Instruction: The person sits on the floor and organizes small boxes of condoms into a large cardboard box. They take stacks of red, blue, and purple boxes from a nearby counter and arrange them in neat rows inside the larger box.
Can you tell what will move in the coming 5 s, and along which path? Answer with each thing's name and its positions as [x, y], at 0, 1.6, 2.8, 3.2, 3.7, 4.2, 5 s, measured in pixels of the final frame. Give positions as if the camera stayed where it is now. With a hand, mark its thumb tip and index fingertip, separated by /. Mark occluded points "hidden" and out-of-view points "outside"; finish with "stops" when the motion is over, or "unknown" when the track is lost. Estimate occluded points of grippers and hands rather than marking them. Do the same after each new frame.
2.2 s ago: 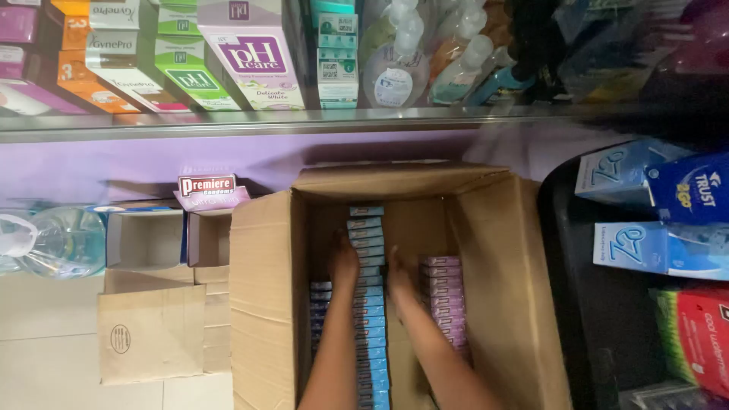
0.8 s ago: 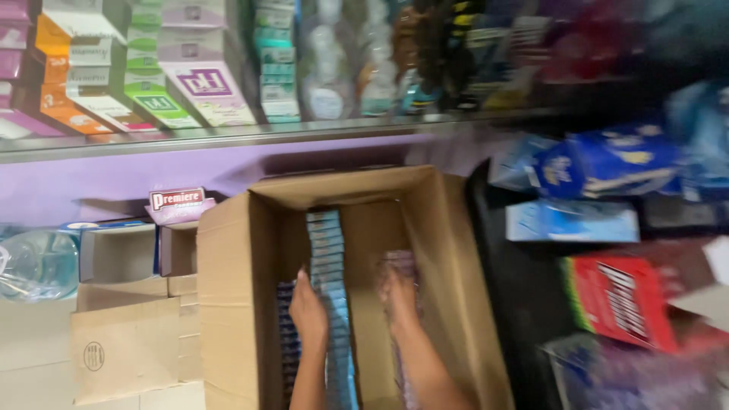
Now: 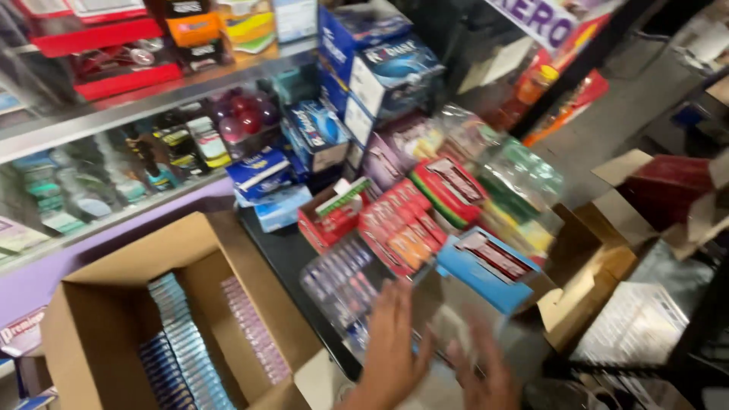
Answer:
empty light blue Premiere display box: [473, 290] outside hidden hidden hidden outside outside
red watermelon Premiere display box: [419, 213] [419, 213] [419, 213] [419, 213] [420, 222] [393, 261] [399, 258]
bunch of orange condom packs: [417, 241] [417, 241] [417, 241] [417, 241] [417, 241] [417, 241] [455, 284]
stack of red condom packs: [385, 221] [385, 221] [385, 221] [385, 221] [385, 221] [385, 221] [372, 281]
left hand: [428, 329]/[405, 284] outside [92, 397]/[85, 375] [340, 253]/[332, 212] [375, 237]/[373, 203] [357, 309]/[340, 261] [371, 302]/[397, 224]

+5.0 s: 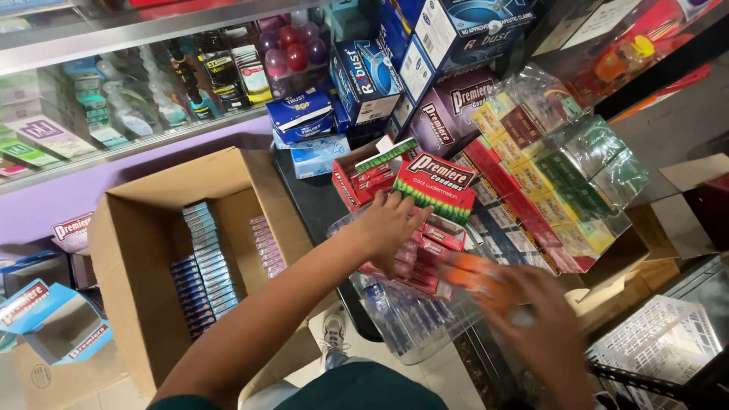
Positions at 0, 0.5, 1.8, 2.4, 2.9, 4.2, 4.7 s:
red watermelon Premiere display box: [421, 233] [418, 235] [471, 251] stops
bunch of orange condom packs: [478, 279] [464, 302] hidden hidden hidden hidden hidden
stack of red condom packs: [393, 257] [392, 260] [243, 308] [265, 310] [265, 313] [263, 335] [262, 336]
small bunch of red condom packs: [440, 243] [440, 243] [223, 262] [233, 264] [248, 291] hidden [260, 308]
stack of red condom packs: hidden hidden hidden hidden hidden [480, 343] [424, 317]
left hand: [389, 278]/[429, 206] [386, 280]/[431, 220] [247, 328]/[239, 285] [281, 319]/[277, 296] [270, 320]/[268, 298] [255, 283]/[249, 271] [267, 300]/[262, 292]
right hand: [483, 306]/[503, 271] [453, 310]/[466, 283] [241, 276]/[249, 251] [250, 274]/[245, 258] [260, 292]/[252, 282] unknown

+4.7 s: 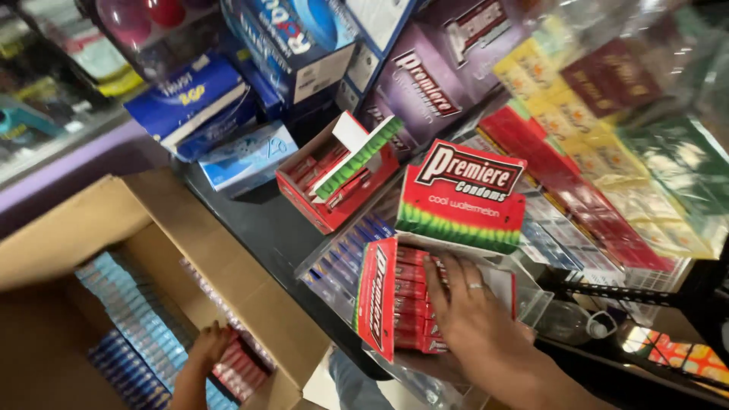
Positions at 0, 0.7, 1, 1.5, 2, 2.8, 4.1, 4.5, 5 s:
red watermelon Premiere display box: [442, 262] [440, 254] [431, 243] [431, 248] [429, 245] [436, 263] stops
stack of red condom packs: [419, 301] [394, 274] [397, 267] [403, 267] [419, 265] [212, 298] [264, 296] [258, 290] [272, 305]
left hand: [231, 333]/[223, 324] [456, 405]/[489, 303] outside/[508, 290] outside/[483, 317] outside/[467, 305] [203, 378]/[211, 372] [205, 355]/[171, 340] [171, 304]/[158, 291] [198, 276]/[205, 281]
right hand: [461, 331]/[431, 257] [449, 345]/[451, 282] [454, 355]/[448, 276] [465, 367]/[440, 280] [483, 405]/[471, 312] outside/[87, 370] [177, 320]/[180, 297] [228, 316]/[229, 304] [230, 348]/[244, 320]

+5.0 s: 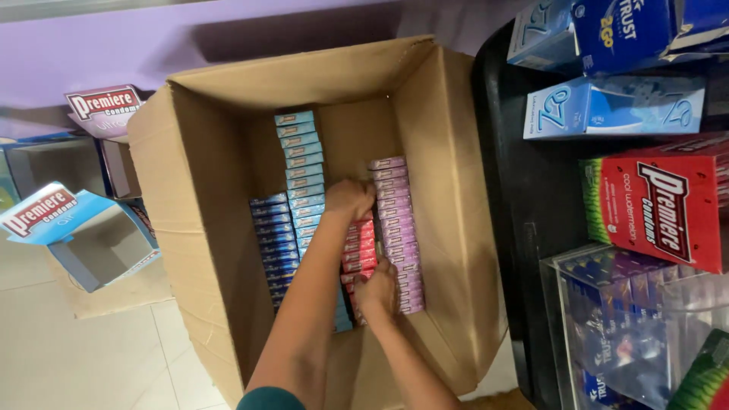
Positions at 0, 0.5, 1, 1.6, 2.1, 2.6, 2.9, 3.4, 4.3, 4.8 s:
red watermelon Premiere display box: [706, 378] [706, 378] [706, 378] [706, 378] [706, 378] [706, 378] [706, 378] [706, 378] outside outside
stack of red condom packs: [360, 239] [360, 245] [359, 245] [361, 242] [363, 243] [365, 241] [366, 240] [351, 224] [357, 230] [357, 230]
left hand: [371, 190]/[365, 196] [371, 196]/[357, 194] [368, 199]/[354, 193] [370, 201]/[356, 192] [370, 202]/[357, 186] [371, 203]/[357, 189] [374, 203]/[359, 188] [371, 250]/[360, 236] outside outside
right hand: [359, 277]/[382, 257] [352, 277]/[354, 267] [354, 272]/[372, 264] [374, 267]/[375, 275] [366, 273]/[375, 263] [347, 273]/[369, 257] [355, 272]/[367, 256] [382, 320]/[412, 275] outside outside

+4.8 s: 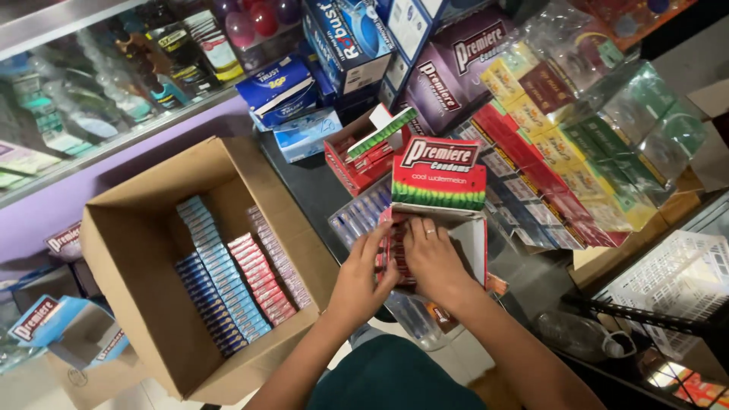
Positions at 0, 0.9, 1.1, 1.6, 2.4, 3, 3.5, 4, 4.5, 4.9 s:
red watermelon Premiere display box: [436, 216] [432, 214] [414, 209] [359, 235] hidden hidden hidden hidden hidden hidden
stack of red condom packs: [248, 254] [248, 254] [248, 254] [248, 254] [226, 254] [207, 253] stops
stack of red condom packs: [399, 253] [430, 250] [441, 246] [165, 250] [230, 225] [227, 232] [235, 244] [244, 248] stops
left hand: [392, 262]/[386, 222] [392, 257]/[381, 215] [369, 257]/[355, 218] [182, 295]/[182, 287] [210, 257]/[206, 249] [210, 246]/[198, 236] [227, 211]/[229, 216] [244, 223]/[235, 215] [236, 217]/[232, 219] [234, 216]/[232, 218]
right hand: [424, 271]/[413, 233] [451, 296]/[433, 206] [462, 298]/[457, 196] [192, 279]/[163, 217] [240, 242]/[226, 213] [239, 233]/[242, 218] [246, 249]/[253, 236] [244, 219]/[251, 214] [260, 254]/[261, 241] [259, 259]/[262, 250]

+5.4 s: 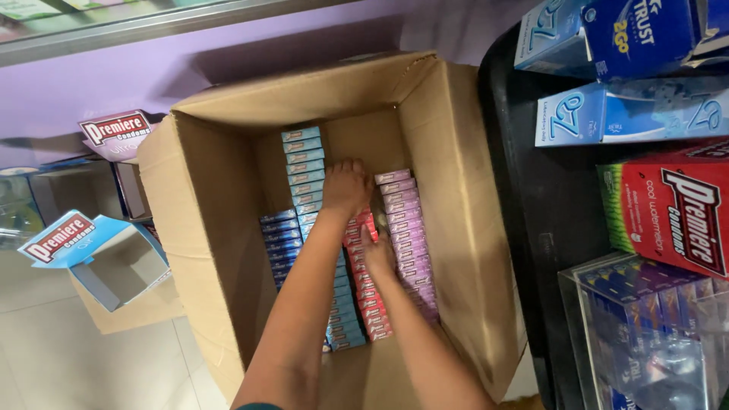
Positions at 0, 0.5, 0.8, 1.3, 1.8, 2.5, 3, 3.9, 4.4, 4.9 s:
stack of red condom packs: [375, 319] [375, 319] [375, 319] [375, 319] [375, 319] [388, 308] [389, 307] [392, 301] [385, 324] [385, 324]
small bunch of red condom packs: [366, 287] [366, 287] [366, 287] hidden hidden [381, 277] [381, 277] [384, 274] [384, 280] [384, 288]
stack of red condom packs: [359, 255] [359, 255] [359, 255] [369, 253] [377, 252] stops
stack of red condom packs: [363, 224] [362, 224] [364, 224] [366, 214] [372, 206] [367, 205] [371, 191] stops
right hand: [365, 227]/[380, 221] [378, 239]/[385, 229] [374, 243]/[384, 226] [356, 262]/[348, 234] [356, 274]/[347, 243] [365, 312]/[355, 285] [374, 333]/[370, 311] [369, 306]/[362, 282] [359, 280]/[355, 252] [360, 274]/[360, 248]

